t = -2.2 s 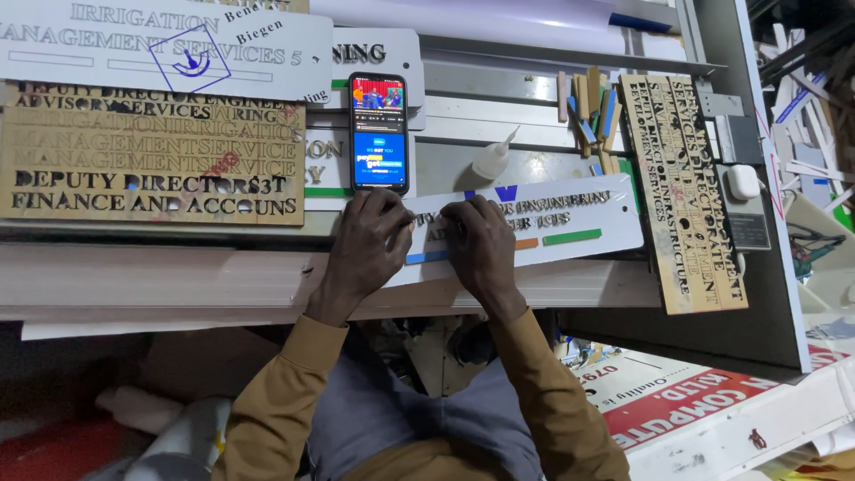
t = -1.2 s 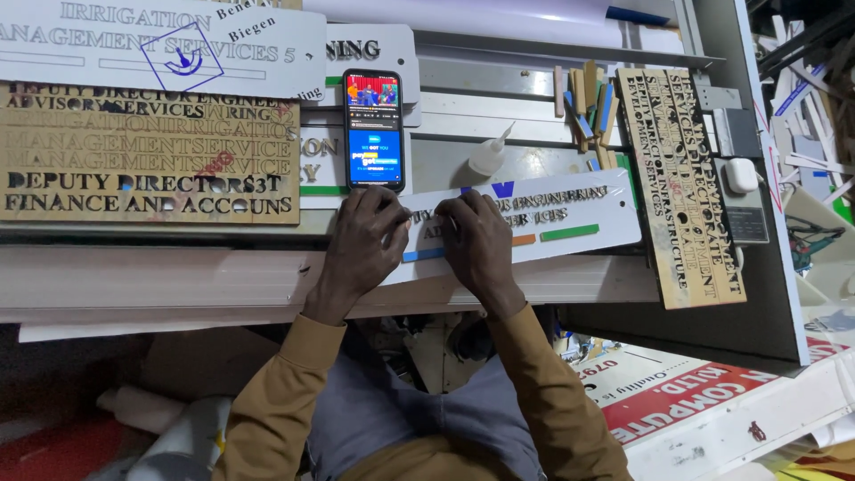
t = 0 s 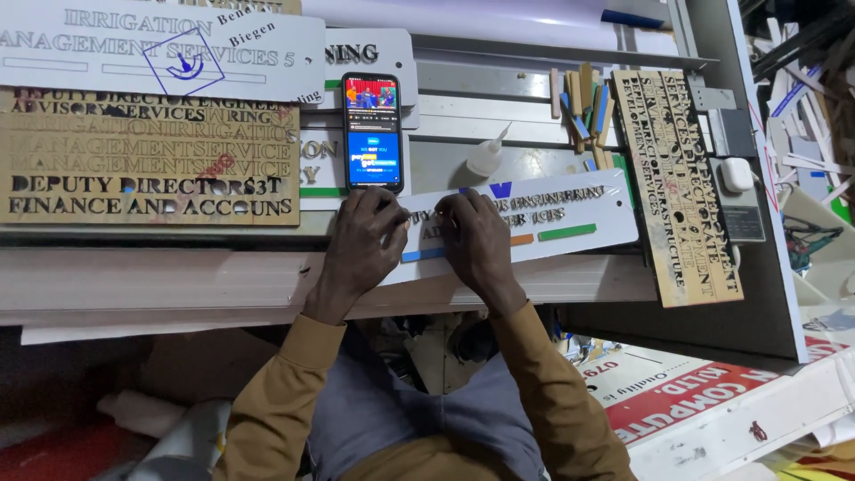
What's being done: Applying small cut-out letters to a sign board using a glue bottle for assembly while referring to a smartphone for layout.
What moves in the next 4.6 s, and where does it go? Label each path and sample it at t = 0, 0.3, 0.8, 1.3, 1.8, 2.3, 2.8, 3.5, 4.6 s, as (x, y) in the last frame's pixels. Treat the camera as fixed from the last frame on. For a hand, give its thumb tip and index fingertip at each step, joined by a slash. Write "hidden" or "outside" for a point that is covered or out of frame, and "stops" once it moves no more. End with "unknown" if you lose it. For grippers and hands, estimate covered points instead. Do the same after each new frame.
right hand: (442, 218)/(440, 211) (443, 218)/(438, 214) (438, 214)/(442, 211) (443, 217)/(443, 214) (442, 214)/(428, 212) (439, 217)/(435, 212) (445, 214)/(445, 214) (465, 251)/(458, 257) (444, 213)/(445, 209)

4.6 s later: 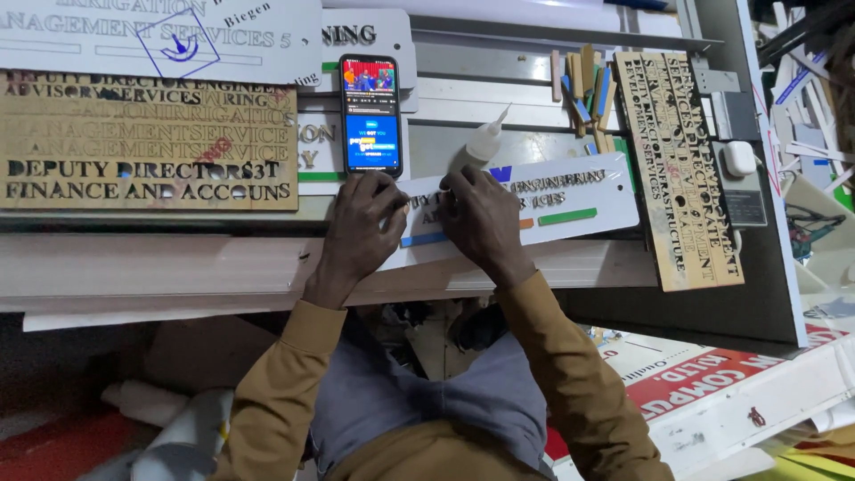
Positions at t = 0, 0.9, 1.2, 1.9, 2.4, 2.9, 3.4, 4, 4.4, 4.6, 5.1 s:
left hand: (403, 209)/(403, 207) (403, 209)/(403, 205) (402, 208)/(403, 205) (403, 210)/(403, 207) (402, 207)/(405, 205) (404, 205)/(406, 202) (405, 207)/(408, 200) (404, 207)/(407, 198) (410, 207)/(413, 198) (423, 208)/(426, 203) (441, 204)/(444, 202)
right hand: (444, 196)/(446, 193) (429, 192)/(438, 195) (434, 186)/(440, 186) (428, 193)/(436, 194) (441, 182)/(443, 181) (468, 207)/(466, 196) (477, 219)/(470, 215) (505, 200)/(496, 203) (515, 198)/(507, 196) (530, 209)/(517, 206) (501, 213)/(498, 210)

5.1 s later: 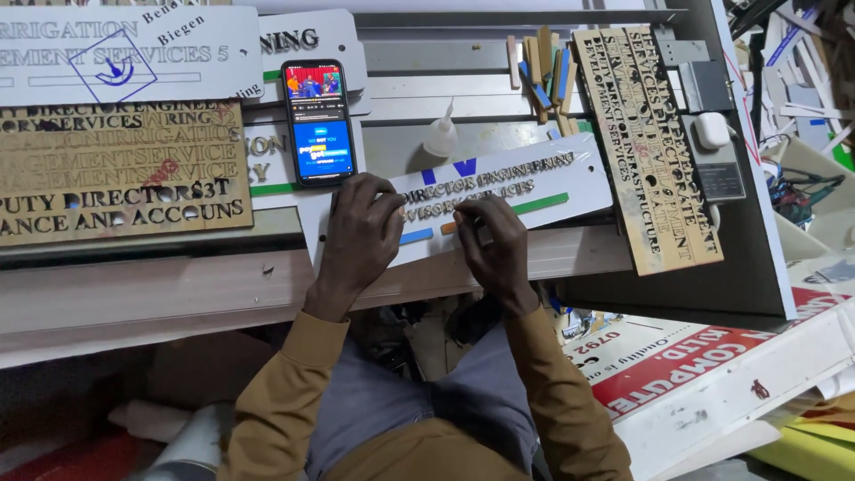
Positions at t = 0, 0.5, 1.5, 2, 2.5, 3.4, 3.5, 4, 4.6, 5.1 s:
left hand: (398, 206)/(402, 204) (415, 209)/(417, 197) (414, 210)/(416, 195) (414, 209)/(417, 196) (414, 209)/(418, 195) (413, 208)/(418, 195) (414, 207)/(417, 194) (415, 208)/(418, 194) (401, 207)/(407, 195) (402, 208)/(406, 194)
right hand: (458, 211)/(454, 209) (434, 199)/(432, 192) (432, 201)/(433, 197) (434, 200)/(433, 198) (435, 197)/(435, 197) (437, 197)/(436, 197) (435, 197)/(435, 198) (431, 199)/(432, 196) (424, 196)/(426, 195) (422, 192)/(423, 193)

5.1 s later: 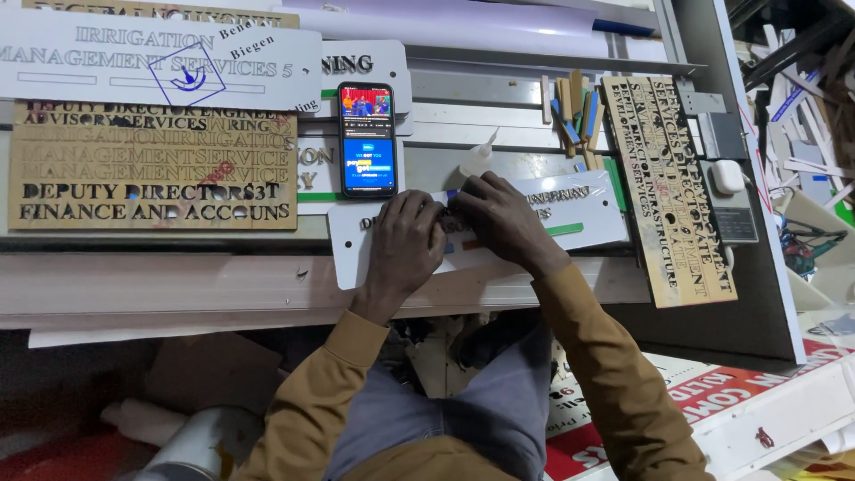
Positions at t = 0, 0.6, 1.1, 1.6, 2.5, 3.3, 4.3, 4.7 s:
right hand: (457, 211)/(458, 212) (458, 212)/(460, 212) (449, 224)/(461, 213) (451, 221)/(462, 214) (449, 236)/(462, 214) (460, 246)/(458, 211) (463, 246)/(460, 211) (456, 247)/(459, 210)

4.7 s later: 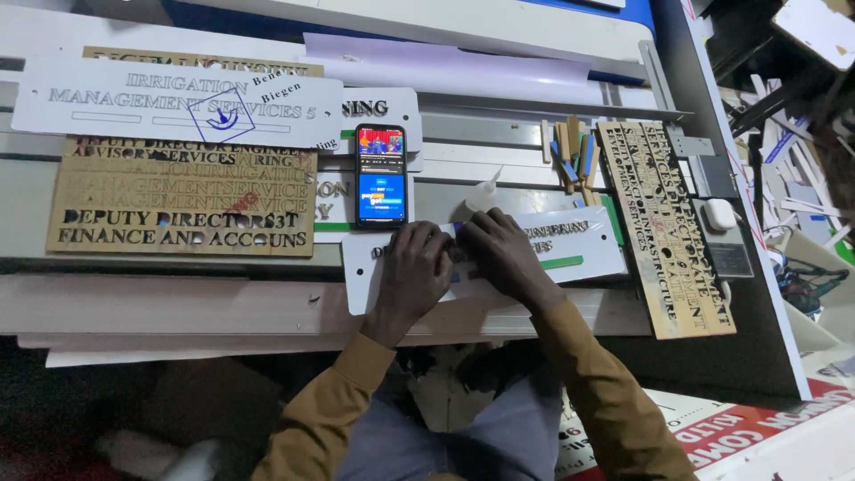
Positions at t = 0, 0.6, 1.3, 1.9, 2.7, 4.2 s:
right hand: (460, 277)/(463, 242) (462, 265)/(463, 242) (469, 282)/(464, 243) (472, 247)/(467, 229) (451, 244)/(462, 241) (474, 249)/(484, 241)

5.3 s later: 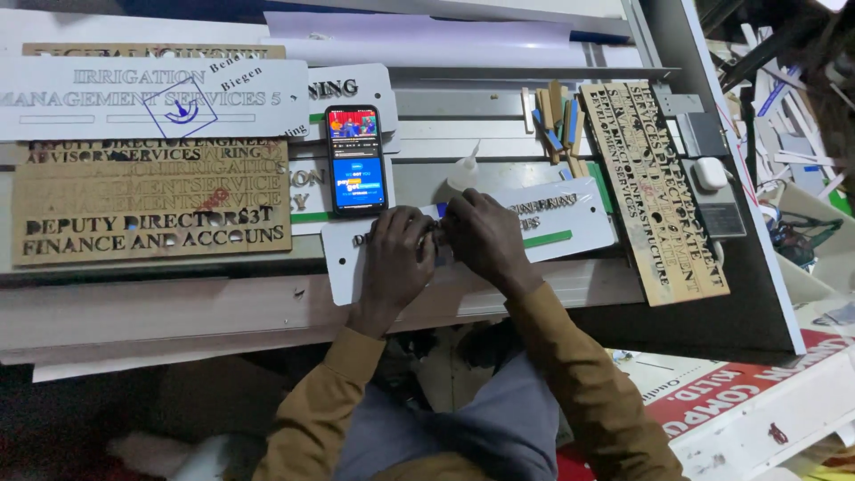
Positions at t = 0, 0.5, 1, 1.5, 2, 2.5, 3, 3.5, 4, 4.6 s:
right hand: (446, 223)/(453, 218) (443, 222)/(453, 220) (453, 217)/(452, 211) (445, 221)/(439, 225) (447, 220)/(437, 228) (454, 225)/(448, 225) (460, 220)/(454, 225) (461, 221)/(453, 222) (454, 220)/(441, 225) (452, 224)/(445, 227)

